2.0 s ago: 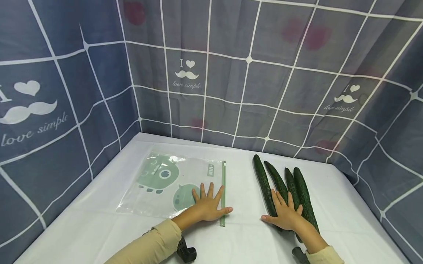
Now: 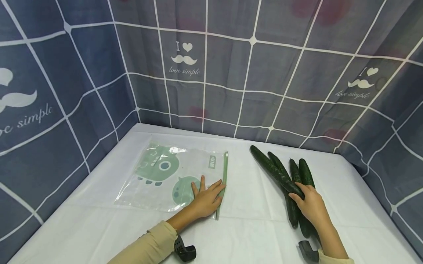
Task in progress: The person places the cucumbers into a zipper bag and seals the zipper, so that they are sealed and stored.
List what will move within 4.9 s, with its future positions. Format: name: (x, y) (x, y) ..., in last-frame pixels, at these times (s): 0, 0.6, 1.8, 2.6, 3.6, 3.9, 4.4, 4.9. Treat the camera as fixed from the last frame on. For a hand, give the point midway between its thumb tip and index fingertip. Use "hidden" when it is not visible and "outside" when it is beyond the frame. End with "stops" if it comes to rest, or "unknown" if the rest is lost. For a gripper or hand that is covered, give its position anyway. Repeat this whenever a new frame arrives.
clear zipper bag with green print: (176, 177) (178, 176) (178, 176) (177, 179) (185, 182) (182, 181) stops
long dark green cucumber: (278, 174) (274, 173) (268, 182) (259, 183) (218, 169) (213, 166) (211, 171) (212, 169)
left hand: (222, 192) (222, 194) (222, 192) (225, 195) (232, 202) stops
right hand: (294, 191) (297, 185) (295, 190) (289, 191) (243, 175) (238, 172) (238, 180) (244, 185)

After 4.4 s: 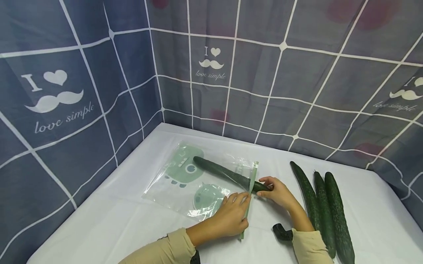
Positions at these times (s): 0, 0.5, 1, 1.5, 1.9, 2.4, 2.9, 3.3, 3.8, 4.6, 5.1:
clear zipper bag with green print: (203, 182) (202, 181) (199, 180) (198, 189) (197, 189) (193, 188) (188, 188) stops
long dark green cucumber: (231, 175) (232, 173) (232, 168) (224, 170) (219, 169) (207, 175) (205, 171) (205, 172) (204, 170) (198, 168) (195, 167)
left hand: (248, 209) (248, 209) (245, 206) (248, 209) (246, 208) (242, 207) (233, 214) (231, 210) (235, 214) unknown
right hand: (258, 187) (264, 193) (263, 188) (260, 186) (251, 179) (240, 186) (237, 185) (240, 184) (240, 183) (239, 179) (237, 177)

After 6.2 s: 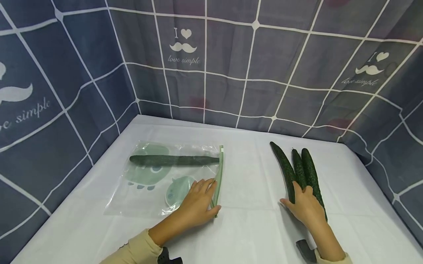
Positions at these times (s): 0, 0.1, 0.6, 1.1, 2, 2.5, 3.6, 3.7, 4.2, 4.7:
curved dark green cucumber: (289, 175) (289, 175) (292, 177) (285, 173) (252, 183) (206, 172) (183, 165) (183, 165) (185, 165) (177, 170)
right hand: (289, 193) (292, 197) (300, 194) (303, 186) (286, 193) (236, 178) (215, 170) (214, 170) (225, 173) (218, 182)

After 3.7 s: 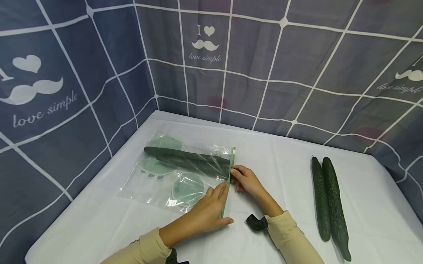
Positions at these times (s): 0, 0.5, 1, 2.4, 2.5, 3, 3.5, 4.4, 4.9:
curved dark green cucumber: (198, 165) (199, 165) (191, 169) (182, 169) (182, 169) (180, 165) stops
left hand: (230, 205) (229, 202) (227, 203) (221, 205) (221, 205) (221, 206) (216, 210) (221, 206) (219, 204)
right hand: (229, 172) (240, 176) (232, 185) (222, 181) (221, 179) (219, 175) (221, 177) (287, 191) (339, 215)

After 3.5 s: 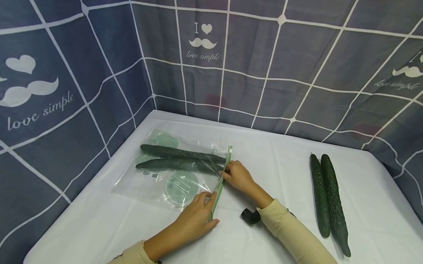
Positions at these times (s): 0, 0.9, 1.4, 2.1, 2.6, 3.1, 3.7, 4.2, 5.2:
thick bumpy dark green cucumber: (334, 200) (334, 200) (335, 198) (354, 195) (345, 186) (284, 194) (246, 189) (202, 174) (189, 170)
left hand: (216, 209) (221, 205) (220, 204) (221, 203) (221, 204) (221, 203) (219, 202) stops
right hand: (221, 176) (287, 189) (338, 212) (379, 215) (376, 209) (315, 206) (273, 193) (229, 178) (222, 178)

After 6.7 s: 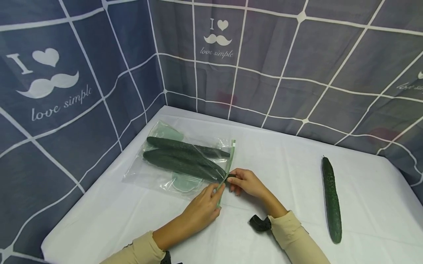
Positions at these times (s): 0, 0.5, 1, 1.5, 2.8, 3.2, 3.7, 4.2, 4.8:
thick bumpy dark green cucumber: (189, 166) (181, 167) (178, 167) (179, 167) (176, 168) stops
right hand: (226, 181) (219, 183) (217, 177) (224, 180) (223, 179) (223, 175) (224, 174) (245, 182) (314, 196)

